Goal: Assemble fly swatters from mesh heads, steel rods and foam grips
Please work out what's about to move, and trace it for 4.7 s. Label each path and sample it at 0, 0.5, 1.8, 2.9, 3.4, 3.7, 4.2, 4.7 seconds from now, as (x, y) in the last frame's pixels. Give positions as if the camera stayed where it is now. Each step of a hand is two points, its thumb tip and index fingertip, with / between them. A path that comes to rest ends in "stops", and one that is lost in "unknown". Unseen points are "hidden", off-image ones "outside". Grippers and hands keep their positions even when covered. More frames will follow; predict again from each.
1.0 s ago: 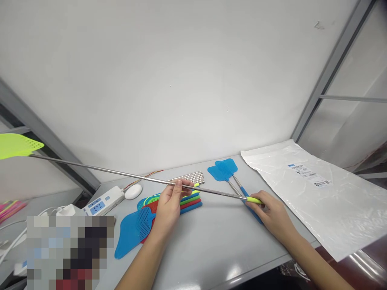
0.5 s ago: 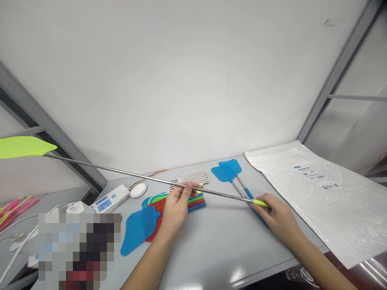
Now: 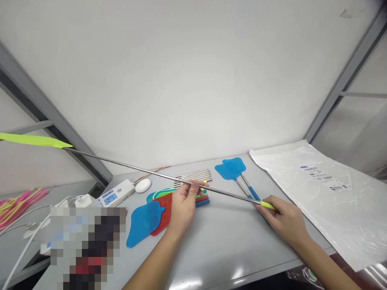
yellow-green telescopic fly swatter: (151, 172) (144, 165) (163, 181) (180, 172) (188, 167) (187, 170) (191, 175) (185, 185)
left hand: (198, 181)/(205, 183) (205, 185)/(213, 188) (159, 170)/(172, 179) (191, 180)/(208, 194) (208, 190)/(227, 195) (194, 182)/(210, 186) (202, 186)/(209, 190) (173, 173)/(183, 174)
right hand: (258, 206)/(263, 208) (234, 208)/(242, 214) (200, 231)/(215, 236) (208, 219)/(219, 233) (212, 210)/(219, 224) (209, 207)/(220, 223) (211, 210)/(223, 228) (206, 218)/(219, 229)

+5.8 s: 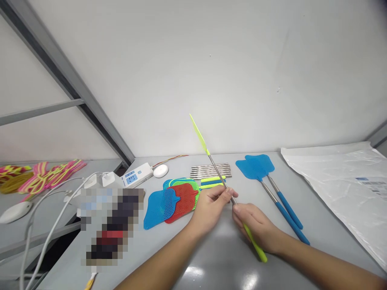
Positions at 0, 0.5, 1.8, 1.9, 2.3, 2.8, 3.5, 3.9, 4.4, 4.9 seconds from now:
yellow-green telescopic fly swatter: (226, 187) (221, 186) (231, 192) (229, 193) (227, 198) (221, 193) (219, 165) (227, 173) (234, 165) (279, 174)
left hand: (232, 190)/(238, 198) (208, 171)/(218, 171) (226, 183)/(238, 185) (214, 175)/(229, 177) (206, 170)/(208, 163) (196, 165)/(195, 159) (167, 162)/(175, 159) (178, 172)/(181, 147) (167, 158)/(185, 150) (229, 196)/(239, 194)
right hand: (234, 206)/(245, 231) (232, 207)/(243, 227) (234, 199)/(244, 220) (233, 202)/(244, 221) (232, 210)/(245, 230) (227, 206)/(236, 218) (245, 174)/(245, 173) (254, 173)/(258, 179) (251, 177)/(251, 179) (293, 192)/(291, 184)

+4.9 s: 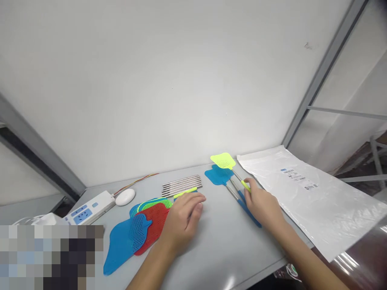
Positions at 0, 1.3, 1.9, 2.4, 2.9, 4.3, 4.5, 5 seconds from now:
yellow-green telescopic fly swatter: (238, 177) (224, 184) stops
blue mesh swatter head: (126, 241) (126, 241) (126, 252) (135, 252) (207, 275) (206, 252) stops
stack of red, green, blue and yellow mesh heads: (155, 217) (155, 217) (155, 217) (155, 217) (155, 217) (150, 232) (145, 238) (138, 238)
left hand: (200, 205)/(208, 201) (171, 203)/(169, 199) (151, 229)/(151, 225) (152, 225)/(153, 225) (228, 249)/(223, 244) (179, 230)/(174, 202) (168, 230)/(164, 204) (159, 229)/(161, 202)
right hand: (247, 189)/(246, 184) (205, 196)/(209, 191) (197, 195)/(197, 197) (194, 178)/(193, 179) (187, 180)/(187, 182) (201, 214)/(200, 212) (203, 213)/(203, 213) (204, 214)/(206, 214)

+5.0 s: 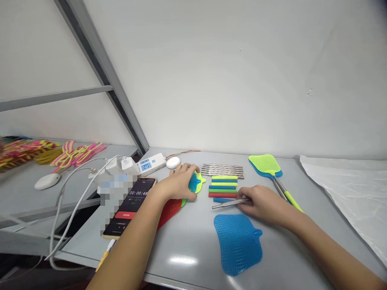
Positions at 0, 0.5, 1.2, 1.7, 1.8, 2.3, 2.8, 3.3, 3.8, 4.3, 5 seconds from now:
blue mesh swatter head: (238, 242) (238, 242) (238, 242) (238, 242) (238, 242) (238, 242) (238, 242) (238, 242) (238, 242) (238, 242) (278, 160)
telescopic steel rod: (231, 203) (242, 188) (267, 166) (267, 169) (263, 170) (265, 176) (258, 184) (258, 187) (241, 188) (216, 170) (242, 201)
blue foam grip: (224, 200) (232, 188) (235, 196) (233, 196) (231, 199) (227, 188) (221, 188) (226, 192) (213, 214) (206, 210) (216, 234)
left hand: (195, 197)/(200, 175) (238, 186)/(236, 183) (247, 197)/(245, 203) (248, 197)/(251, 195) (242, 192)/(246, 192) (232, 179)/(234, 183) (218, 166)/(228, 174) (224, 170)/(231, 183) (235, 204)/(238, 205) (221, 181)/(217, 189) (247, 201)/(255, 216)
right hand: (241, 204)/(243, 205) (243, 203)/(251, 201) (265, 164)/(254, 179) (252, 174)/(245, 185) (245, 178)/(240, 188) (267, 167)/(247, 181) (260, 167)/(250, 185) (250, 171)/(245, 189) (238, 187)/(237, 184) (238, 255)/(226, 215) (289, 153)/(283, 158)

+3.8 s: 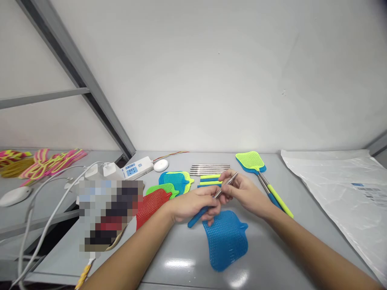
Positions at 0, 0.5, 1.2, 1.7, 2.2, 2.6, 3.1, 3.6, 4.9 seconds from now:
blue mesh swatter head: (226, 239) (225, 239) (259, 157) (247, 164) (247, 163) (246, 164) (242, 164) (239, 165) (241, 162)
telescopic steel rod: (226, 186) (201, 170) (227, 198) (226, 195) (226, 192) (223, 193) (222, 192) (220, 189) (220, 195)
blue foam grip: (200, 213) (192, 210) (203, 234) (204, 232) (200, 227) (199, 227) (196, 230) (196, 232) (200, 229)
left hand: (220, 202)/(223, 203) (206, 180)/(202, 189) (231, 197)/(239, 211) (229, 195)/(235, 208) (227, 193)/(230, 207) (225, 190)/(230, 206) (224, 189)/(222, 204) (224, 188)/(222, 203) (223, 209)/(224, 205)
right hand: (222, 185)/(222, 182) (225, 251)/(214, 213) (268, 150)/(263, 154) (255, 158)/(248, 162) (255, 158)/(250, 167) (252, 161)/(246, 170) (243, 164)/(242, 175) (241, 163)/(241, 175) (244, 161)/(242, 174)

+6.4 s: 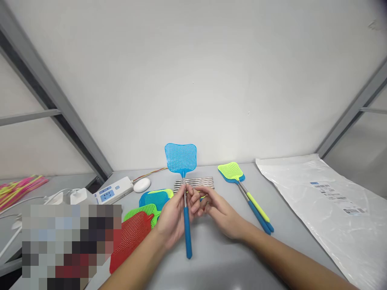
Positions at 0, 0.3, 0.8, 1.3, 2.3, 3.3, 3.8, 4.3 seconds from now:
blue mesh swatter head: (181, 158) (156, 155) (150, 160) (144, 174) (151, 173) (148, 168) (174, 163) (142, 159)
telescopic steel rod: (185, 194) (176, 188) (180, 190) (180, 196) (184, 196) (181, 201) (195, 218) (189, 210)
blue foam grip: (187, 232) (190, 218) (195, 210) (202, 209) (202, 207) (218, 244) (213, 265) (228, 259)
left hand: (189, 186)/(192, 193) (175, 181)/(184, 182) (172, 177)/(183, 174) (160, 174)/(173, 170) (171, 179)/(186, 186) (167, 175)/(174, 189) (189, 186)/(201, 197) (163, 174)/(173, 184)
right hand: (205, 208)/(195, 191) (205, 208)/(195, 193) (197, 221)/(186, 210) (196, 214)/(190, 214) (197, 211)/(199, 219) (192, 213)/(200, 231) (193, 214)/(192, 232) (193, 216)/(200, 235)

